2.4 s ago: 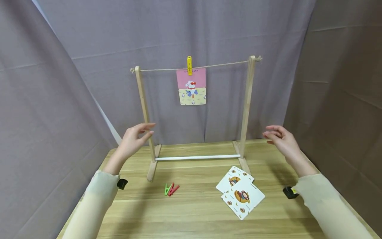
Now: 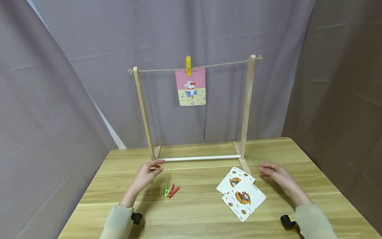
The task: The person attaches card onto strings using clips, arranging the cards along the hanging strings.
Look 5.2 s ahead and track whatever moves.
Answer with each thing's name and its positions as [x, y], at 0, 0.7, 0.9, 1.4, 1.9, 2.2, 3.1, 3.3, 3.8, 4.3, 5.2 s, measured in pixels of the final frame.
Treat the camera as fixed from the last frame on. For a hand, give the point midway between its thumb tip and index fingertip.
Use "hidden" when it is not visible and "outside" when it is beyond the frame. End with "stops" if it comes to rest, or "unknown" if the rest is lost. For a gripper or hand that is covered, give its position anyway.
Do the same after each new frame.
left hand: [171, 164] [172, 170] [172, 172] [172, 174] [173, 178] [174, 179] [175, 179] [175, 180] [175, 180] [177, 181] [179, 184]
right hand: [265, 166] [267, 173] [267, 175] [266, 176] [265, 178] [263, 180] [261, 181] [260, 181] stops

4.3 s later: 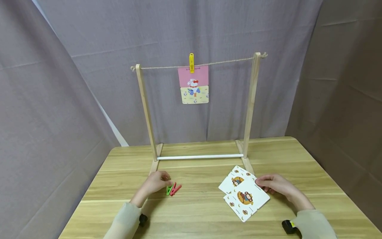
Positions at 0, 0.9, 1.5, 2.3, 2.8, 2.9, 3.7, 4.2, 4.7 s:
white monkey card: [247, 199] [246, 197] [248, 194] [245, 187] stops
left hand: [179, 180] [180, 182] [182, 184] [179, 184] [174, 183] [173, 184] [169, 191] stops

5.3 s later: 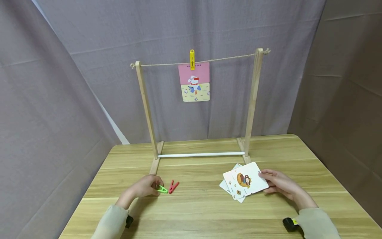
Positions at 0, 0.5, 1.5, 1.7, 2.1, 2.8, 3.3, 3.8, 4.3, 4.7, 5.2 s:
green clothespin: [163, 190] [163, 188] [162, 183] [161, 181] [160, 178] [159, 171] [158, 166] [157, 159] [159, 151] [157, 143] [155, 134]
white monkey card: [245, 180] [246, 178] [244, 176] [244, 175] [244, 175] [244, 173] [244, 169] [245, 166] [246, 158] [247, 151] [248, 142]
left hand: [168, 190] [169, 188] [168, 182] [168, 180] [167, 176] [167, 170] [167, 165] [166, 159] [168, 151] [166, 142] [163, 132]
right hand: [263, 173] [263, 174] [262, 173] [262, 173] [261, 172] [261, 167] [261, 163] [261, 159] [263, 151] [264, 145] [266, 136]

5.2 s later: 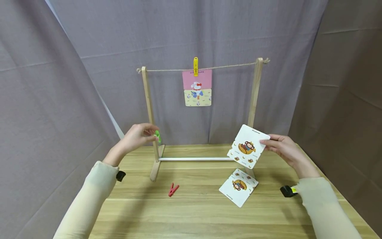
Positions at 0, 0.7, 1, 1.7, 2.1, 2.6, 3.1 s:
green clothespin: [158, 136] [153, 121] [152, 115] [148, 104] [148, 99] [148, 91] [145, 86]
white monkey card: [248, 146] [247, 137] [246, 130] [246, 119] [248, 116] [248, 105] [245, 99]
left hand: [166, 134] [161, 120] [161, 114] [158, 105] [158, 99] [157, 91] [155, 87]
right hand: [266, 141] [264, 131] [263, 124] [264, 112] [264, 106] [264, 95] [260, 90]

